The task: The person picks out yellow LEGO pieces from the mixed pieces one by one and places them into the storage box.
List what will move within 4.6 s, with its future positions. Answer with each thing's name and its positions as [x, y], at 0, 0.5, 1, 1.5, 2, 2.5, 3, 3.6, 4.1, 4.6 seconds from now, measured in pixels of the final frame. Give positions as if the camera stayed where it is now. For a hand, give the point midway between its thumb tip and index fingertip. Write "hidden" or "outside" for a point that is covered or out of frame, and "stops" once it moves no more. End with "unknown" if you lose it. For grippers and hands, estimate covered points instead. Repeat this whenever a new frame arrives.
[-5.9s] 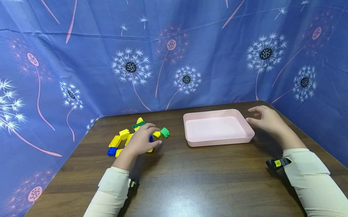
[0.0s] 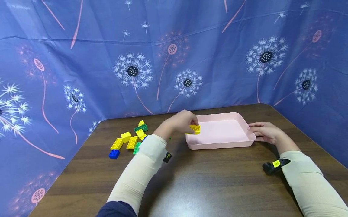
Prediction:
yellow rectangular LEGO brick: [194, 130] [201, 128] stops
left hand: [200, 130] [207, 129] [206, 130] [206, 128] [203, 127] [187, 130] [163, 141] [157, 150] stops

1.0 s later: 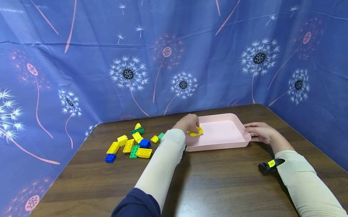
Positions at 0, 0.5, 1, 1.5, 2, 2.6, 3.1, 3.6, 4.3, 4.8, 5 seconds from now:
yellow rectangular LEGO brick: [144, 153] [144, 153] [144, 153] [144, 153] [144, 153] [146, 152] [146, 153] [147, 153] [150, 151] [160, 144] [166, 140]
left hand: [202, 131] [202, 129] [200, 129] [184, 132] [160, 144] [153, 153] [152, 155] [152, 155] [156, 153] [166, 146] [172, 143]

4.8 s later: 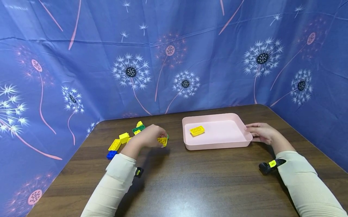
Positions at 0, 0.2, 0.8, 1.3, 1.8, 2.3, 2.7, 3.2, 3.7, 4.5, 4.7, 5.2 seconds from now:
yellow rectangular LEGO brick: [162, 142] [168, 138] [183, 131] [201, 131] [210, 132] [207, 136] stops
left hand: [168, 144] [173, 141] [190, 133] [207, 133] [217, 133] [216, 138] [215, 139] [213, 135] [202, 136] [173, 140] [169, 139] [164, 135]

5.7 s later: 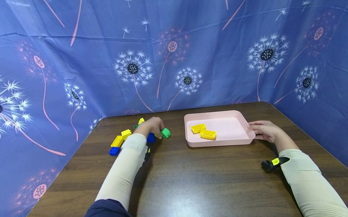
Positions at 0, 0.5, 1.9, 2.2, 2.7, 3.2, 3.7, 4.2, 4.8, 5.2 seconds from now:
small square yellow LEGO brick: [157, 136] [160, 135] [170, 124] [180, 124] [195, 128] [198, 137] stops
left hand: [164, 136] [163, 136] [174, 128] [183, 128] [199, 134] [201, 140] [201, 141] [200, 134] [177, 130] [157, 130]

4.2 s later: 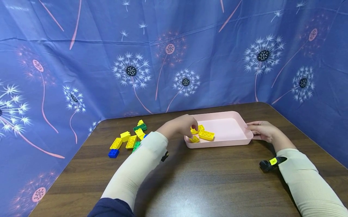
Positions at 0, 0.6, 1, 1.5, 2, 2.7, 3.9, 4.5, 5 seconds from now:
yellow rectangular LEGO brick: [132, 142] [132, 142] [132, 142] [132, 142] [132, 142] [132, 141] [133, 139] [136, 138] [146, 138]
left hand: [198, 135] [175, 131] [156, 132] [144, 135] [141, 136] [139, 141] [135, 144] [138, 141] [149, 140]

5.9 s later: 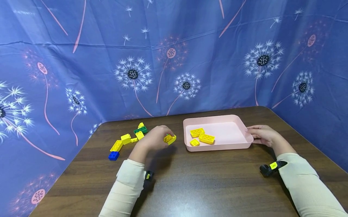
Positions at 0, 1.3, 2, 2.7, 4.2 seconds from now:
yellow rectangular LEGO brick: [170, 139] [196, 124] [193, 127] stops
left hand: [174, 142] [198, 126] [198, 127] [200, 128] [163, 135]

